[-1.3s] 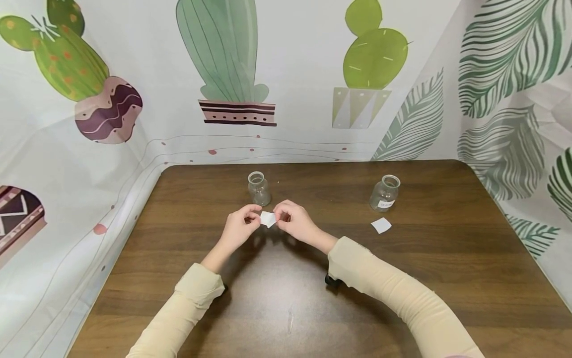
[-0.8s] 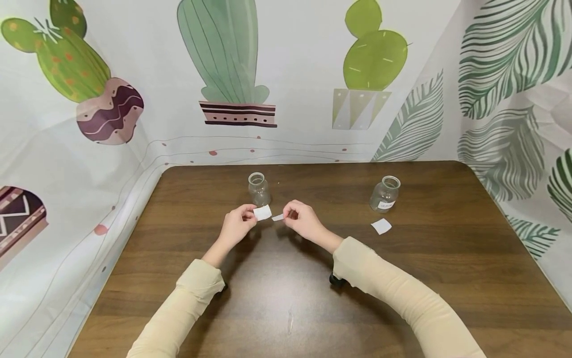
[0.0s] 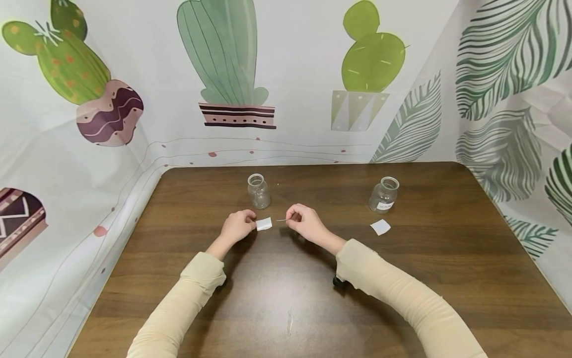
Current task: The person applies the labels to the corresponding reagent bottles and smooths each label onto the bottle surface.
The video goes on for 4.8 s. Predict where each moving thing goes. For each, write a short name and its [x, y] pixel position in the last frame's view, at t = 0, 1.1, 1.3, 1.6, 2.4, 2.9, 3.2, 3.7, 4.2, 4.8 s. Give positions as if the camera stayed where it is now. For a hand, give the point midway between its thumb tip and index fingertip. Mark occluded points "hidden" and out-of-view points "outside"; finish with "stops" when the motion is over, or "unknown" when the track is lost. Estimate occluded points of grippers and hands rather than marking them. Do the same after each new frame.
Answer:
small white printed label: [282, 221] [271, 220] [268, 219] [265, 216] [260, 205] stops
left hand: [256, 221] [266, 219] [261, 218] [258, 218] [254, 207] [253, 205] [254, 204] [253, 203] [248, 197] [257, 192]
right hand: [289, 222] [280, 214] [276, 219] [273, 216] [267, 203] [266, 202] [267, 201] [269, 198] [273, 195] [265, 194]

